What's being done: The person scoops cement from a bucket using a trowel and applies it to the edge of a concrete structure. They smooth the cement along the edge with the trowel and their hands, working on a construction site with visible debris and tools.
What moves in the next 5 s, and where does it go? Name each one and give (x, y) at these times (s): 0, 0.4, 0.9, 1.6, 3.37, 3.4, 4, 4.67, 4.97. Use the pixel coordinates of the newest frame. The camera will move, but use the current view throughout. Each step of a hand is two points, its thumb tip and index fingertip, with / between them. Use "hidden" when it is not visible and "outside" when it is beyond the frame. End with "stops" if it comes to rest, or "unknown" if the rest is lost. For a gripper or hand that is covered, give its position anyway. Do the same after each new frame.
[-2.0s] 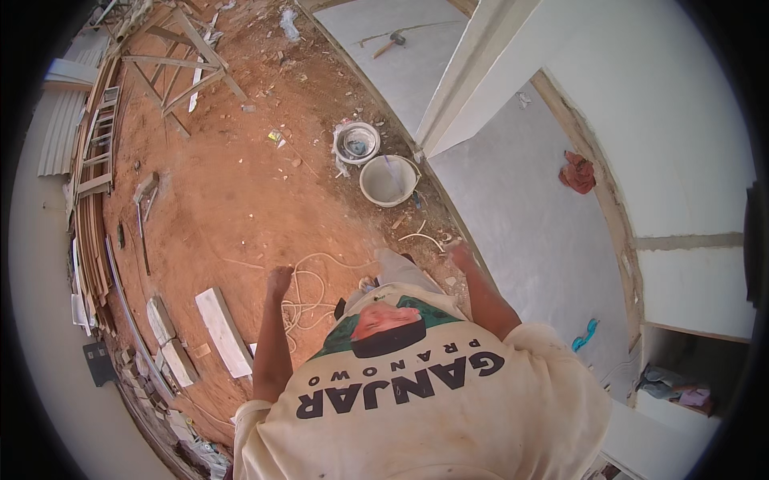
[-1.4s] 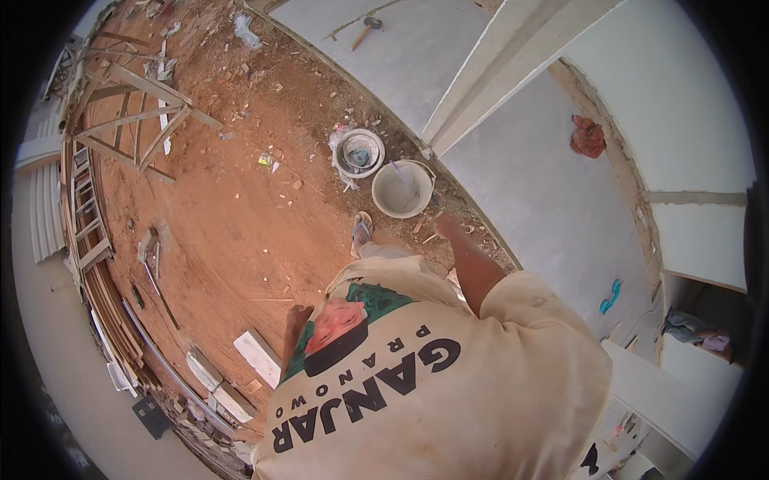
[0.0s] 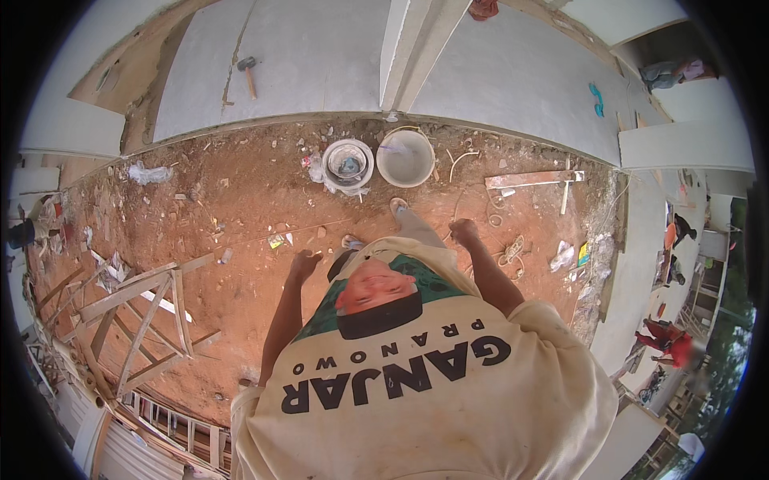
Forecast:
left hand: (322, 256)/(312, 255) (317, 266)/(307, 266) (320, 265)/(307, 262) (321, 263)/(307, 261) (306, 274)/(300, 280) (307, 271)/(301, 278) (266, 260)/(264, 264) (229, 208)/(234, 209) (199, 193)/(210, 192)
right hand: (451, 234)/(454, 233) (450, 222)/(455, 227) (447, 202)/(452, 206) (451, 211)/(454, 215) (428, 195)/(431, 198) (431, 193)/(433, 195) (341, 159)/(344, 162) (327, 137)/(333, 139) (310, 162)/(313, 162)

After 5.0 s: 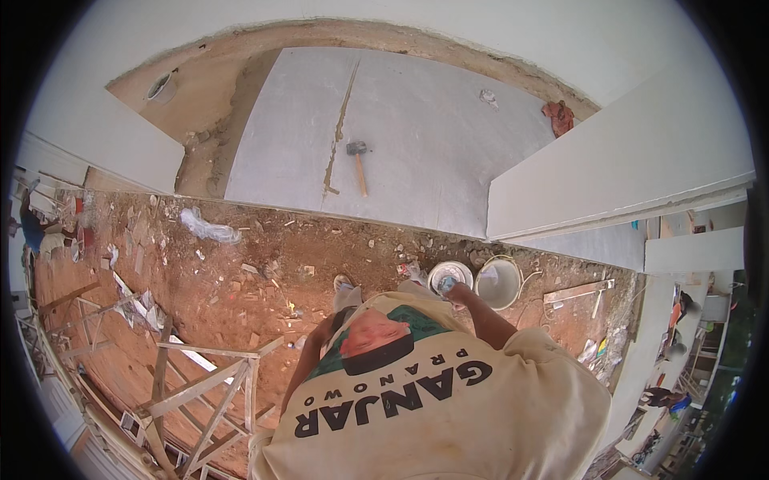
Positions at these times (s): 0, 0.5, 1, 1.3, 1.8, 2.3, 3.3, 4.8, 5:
metal trowel with wooden handle: hidden hidden hidden hidden hidden hidden (212, 129) (188, 191) (193, 186)
left hand: (347, 319)/(352, 314) (321, 315)/(324, 318) (304, 318)/(302, 324) (276, 301)/(281, 305) (200, 271)/(203, 274) (100, 177)/(96, 174) (88, 129)/(77, 122) (152, 232)/(153, 222) (162, 251)/(162, 245)
right hand: (448, 296)/(448, 295) (415, 260)/(420, 261) (383, 206)/(389, 206) (332, 195)/(339, 195) (305, 209)/(308, 206) (288, 205)/(291, 205) (207, 136)/(214, 132) (174, 200)/(180, 203) (174, 195)/(180, 198)

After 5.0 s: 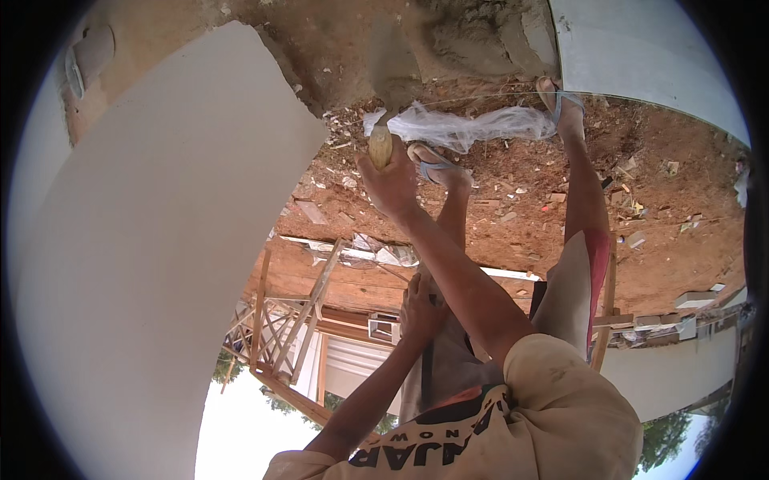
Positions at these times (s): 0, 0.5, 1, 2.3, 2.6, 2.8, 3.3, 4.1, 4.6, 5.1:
metal trowel with wooden handle: (388, 86) (339, 116) (368, 108) (366, 88) (345, 93) (335, 118) (341, 86) (327, 98) (369, 63) (327, 104)
right hand: (360, 158)/(375, 145) (348, 171)/(357, 156) (351, 165)/(363, 149) (349, 158)/(362, 142) (344, 164)/(356, 151) (348, 171)/(360, 156) (338, 158)/(350, 142) (336, 149)/(348, 135) (347, 137)/(356, 124) (343, 158)/(351, 146)

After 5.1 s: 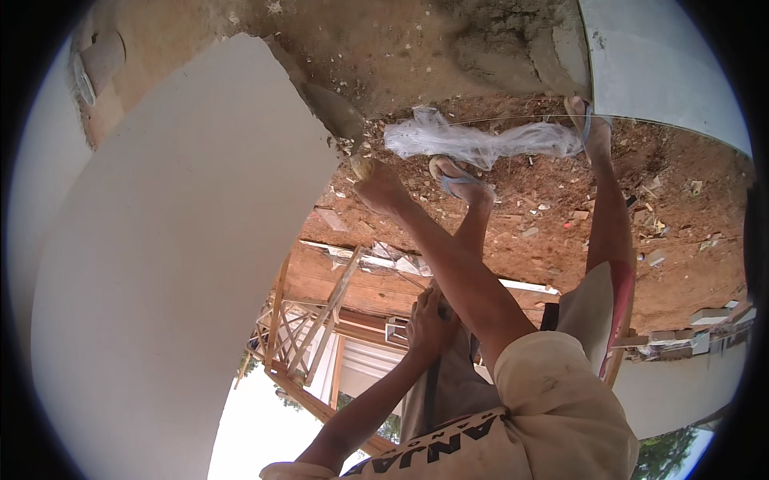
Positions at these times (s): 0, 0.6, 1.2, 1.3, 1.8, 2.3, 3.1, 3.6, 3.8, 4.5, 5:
metal trowel with wooden handle: (344, 122) (356, 149) (548, 144) (636, 189) (724, 322) (672, 358) (706, 378) (723, 374) hidden hidden hidden
left hand: (459, 312)/(437, 289) (466, 310)/(444, 289) (474, 332)/(449, 300) (482, 342)/(455, 306) (508, 353)/(496, 310) (546, 371)/(545, 337) (698, 374)/(704, 355) (728, 365)/(730, 352) unknown
right hand: (360, 180)/(369, 167) (362, 211)/(375, 187) (553, 255)/(572, 219) (619, 273)/(639, 237) (683, 349)/(684, 340) (637, 371)/(635, 365) (692, 381)/(684, 379) (713, 379)/(707, 381) unknown

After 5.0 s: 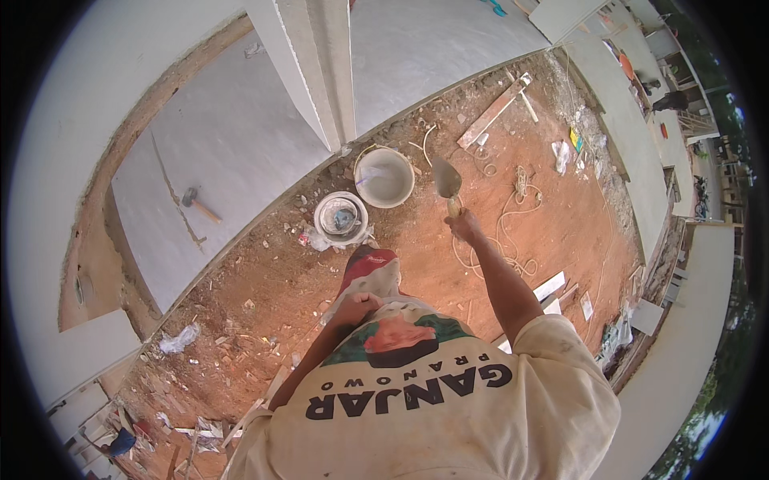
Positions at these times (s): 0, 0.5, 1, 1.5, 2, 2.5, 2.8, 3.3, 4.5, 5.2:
metal trowel with wooden handle: (447, 184) (470, 159) (437, 126) (402, 120) (407, 115) (403, 123) (398, 118) (402, 125) (382, 132) (388, 125)
left hand: (380, 301)/(382, 305) (443, 238)/(443, 241) (487, 233)/(485, 238) (416, 188)/(411, 185) (423, 199)/(417, 191) (427, 201)/(420, 193) (426, 200)/(420, 192) (427, 201)/(420, 193) (424, 202)/(418, 193) (423, 205)/(415, 196)
right hand: (448, 221)/(457, 221) (485, 187)/(496, 191) (464, 141)/(464, 129) (423, 129)/(423, 118) (422, 122)/(422, 110) (418, 131)/(419, 119) (415, 125)/(417, 115) (416, 133)/(418, 122) (397, 139)/(399, 129) (403, 134)/(405, 123)

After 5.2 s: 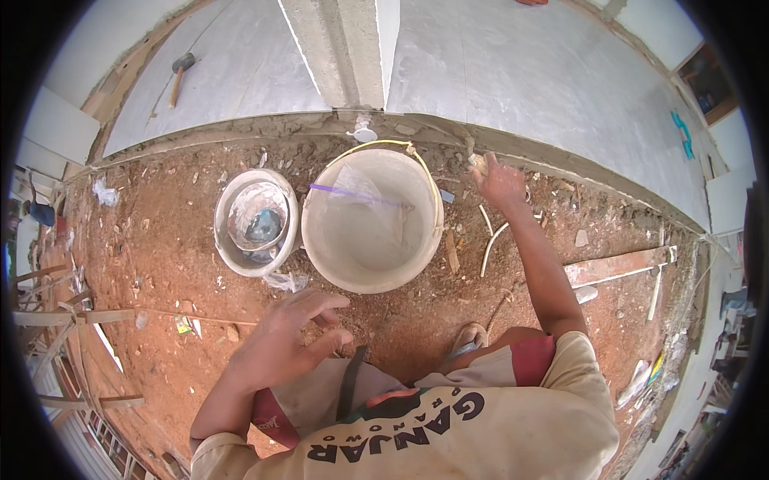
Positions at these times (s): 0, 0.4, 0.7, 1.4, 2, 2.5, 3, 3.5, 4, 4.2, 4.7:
metal trowel with wooden handle: (457, 136) (449, 151) (444, 155) (431, 143) (437, 138) (461, 137) (486, 145) (448, 147) (484, 144) (498, 153) (440, 150)
left hand: (346, 339)/(348, 303) (357, 337)/(364, 297) (387, 164)/(383, 152) (385, 120)/(383, 121) (391, 117)/(388, 117) (422, 114)/(417, 115) (403, 113)/(401, 118) (361, 106)/(365, 109) (376, 107)/(376, 111) (364, 108)/(366, 112) (355, 103)/(357, 109)
right hand: (471, 169)/(490, 156) (464, 185)/(483, 168) (458, 185)/(477, 170) (446, 179)/(463, 172) (454, 171)/(470, 158) (477, 171)/(493, 160) (503, 185)/(521, 171) (463, 182)/(480, 167) (498, 177)/(515, 163) (505, 189)/(523, 176) (454, 181)/(469, 167)

